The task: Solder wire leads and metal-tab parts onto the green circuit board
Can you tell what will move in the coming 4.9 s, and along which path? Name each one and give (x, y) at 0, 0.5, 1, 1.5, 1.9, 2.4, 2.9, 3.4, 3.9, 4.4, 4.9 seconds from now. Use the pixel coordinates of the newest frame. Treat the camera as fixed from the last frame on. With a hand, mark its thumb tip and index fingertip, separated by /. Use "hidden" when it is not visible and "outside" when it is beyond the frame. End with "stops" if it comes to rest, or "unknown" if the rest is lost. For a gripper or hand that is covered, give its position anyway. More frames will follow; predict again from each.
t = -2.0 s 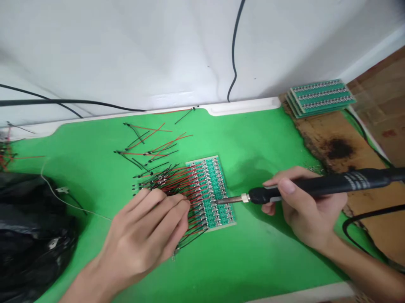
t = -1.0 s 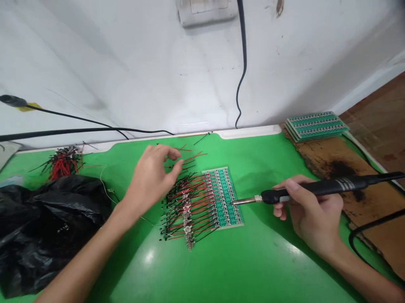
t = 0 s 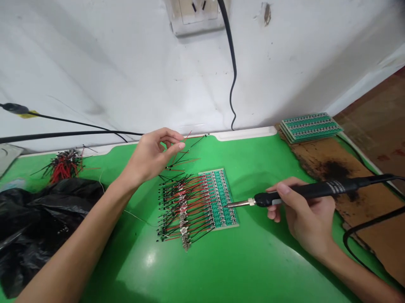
black soldering iron: (299, 193) (295, 190) (295, 191) (297, 191) (296, 191) (298, 192) (292, 188) (284, 183) (283, 189) (283, 190) (290, 198)
red and black wire lead: hidden hidden hidden hidden (166, 164) (156, 171) (157, 178) (157, 180) (154, 179) (154, 178) (141, 176)
left hand: (187, 145)/(183, 143) (183, 166)/(183, 168) (170, 175)/(171, 186) (166, 164)/(180, 167) (171, 165)/(175, 166) (145, 172)/(151, 171) (149, 179)/(150, 175) (153, 182)/(150, 181) (146, 179)/(149, 180) (148, 178)/(150, 179) (140, 173)/(143, 174)
right hand: (274, 181)/(269, 194) (271, 182)/(266, 193) (274, 182)/(268, 193) (273, 181)/(269, 193) (272, 180)/(268, 193) (272, 182)/(268, 194) (272, 180)/(266, 192) (269, 180)/(262, 186) (270, 183)/(263, 189) (268, 185)/(262, 191) (269, 193)/(265, 197)

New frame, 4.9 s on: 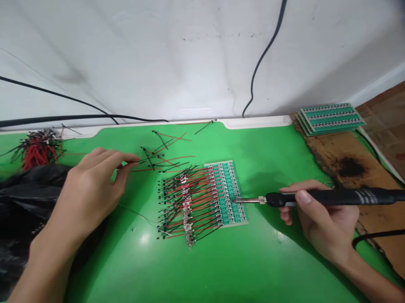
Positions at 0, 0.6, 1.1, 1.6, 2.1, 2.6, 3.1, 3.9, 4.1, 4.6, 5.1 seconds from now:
red and black wire lead: (136, 166) (174, 152) (179, 146) (176, 150) (169, 147) (133, 172) (159, 182) (213, 204) stops
left hand: (134, 162)/(138, 163) (165, 155)/(165, 155) (175, 149)/(172, 146) (176, 153)/(170, 149) (163, 152)/(159, 149) (144, 168)/(142, 171) (140, 171)/(138, 174) (198, 212)/(208, 208) (200, 208)/(208, 204) (200, 210)/(207, 209) (203, 212)/(207, 209)
right hand: (291, 191)/(283, 194) (290, 189)/(282, 195) (299, 191)/(286, 193) (298, 191)/(285, 194) (298, 191)/(286, 195) (297, 191)/(288, 194) (295, 188)/(285, 195) (297, 188)/(285, 195) (288, 187)/(282, 195) (283, 190)/(279, 195) (284, 188)/(280, 194)

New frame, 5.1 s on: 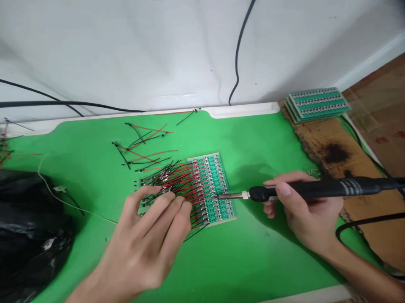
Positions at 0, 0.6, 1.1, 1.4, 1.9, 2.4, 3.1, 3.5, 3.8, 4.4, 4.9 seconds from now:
red and black wire lead: hidden hidden hidden hidden hidden hidden hidden (139, 168) (139, 168) (137, 167) (98, 175)
left hand: (186, 214)/(190, 210) (188, 215)/(190, 211) (189, 213)/(190, 210) (188, 214)/(191, 211) (187, 215)/(192, 211) (188, 214)/(192, 212) (188, 212)/(192, 209) (121, 184)/(127, 185) (106, 166)/(113, 160) (112, 169)/(120, 170) (80, 180)/(98, 178)
right hand: (272, 182)/(268, 188) (272, 181)/(268, 188) (273, 181)/(268, 188) (273, 183)/(268, 189) (271, 182)/(267, 188) (272, 183)/(268, 189) (282, 180)/(273, 189) (281, 183)/(272, 191) stops

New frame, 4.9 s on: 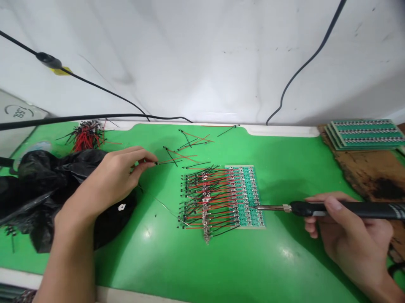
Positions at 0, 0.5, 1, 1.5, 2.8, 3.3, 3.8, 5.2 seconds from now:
black soldering iron: (337, 210) (334, 209) (334, 210) (332, 211) hidden hidden (331, 211) (324, 210)
red and black wire lead: (165, 162) (163, 164) (179, 162) (180, 156) (178, 188) (170, 168) (172, 163) (185, 171)
left hand: (151, 164)/(157, 165) (157, 163)/(160, 160) (180, 158)/(177, 158) (176, 157)/(176, 158) (181, 184)/(180, 192) (170, 172)/(170, 181) (166, 165)/(172, 168) (181, 176)/(183, 176)

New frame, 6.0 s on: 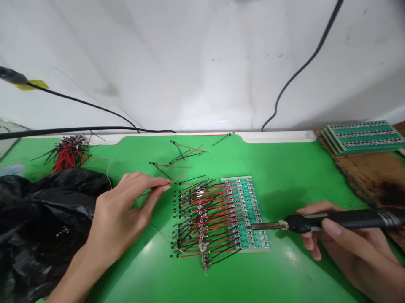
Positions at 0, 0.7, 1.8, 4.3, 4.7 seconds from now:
black soldering iron: (333, 221) (348, 224) (358, 234) stops
red and black wire lead: (173, 182) (233, 223) (236, 223) hidden hidden
left hand: (164, 186)/(169, 185) (217, 235)/(230, 235) (226, 246)/(230, 232) unknown
right hand: (315, 225)/(298, 215) (326, 217)/(306, 218) (324, 223)/(308, 220) stops

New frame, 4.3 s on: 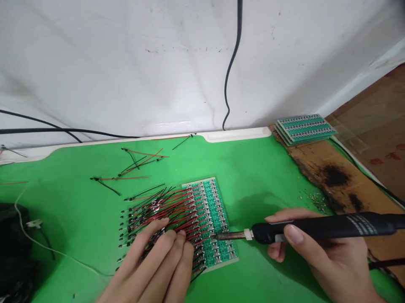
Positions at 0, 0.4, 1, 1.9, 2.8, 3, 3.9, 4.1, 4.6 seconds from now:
black soldering iron: (310, 229) (310, 230) (321, 226) (323, 234) (327, 238) (326, 238) (322, 236) stops
red and black wire lead: (112, 181) (112, 181) (112, 181) (124, 180) (198, 254) (200, 250) (202, 247) stops
right hand: (280, 221)/(268, 222) (281, 222)/(268, 222) (289, 220)/(279, 220) (284, 230)/(275, 231) (284, 231)/(274, 233) (285, 231)/(276, 232) (278, 227)/(276, 230) stops

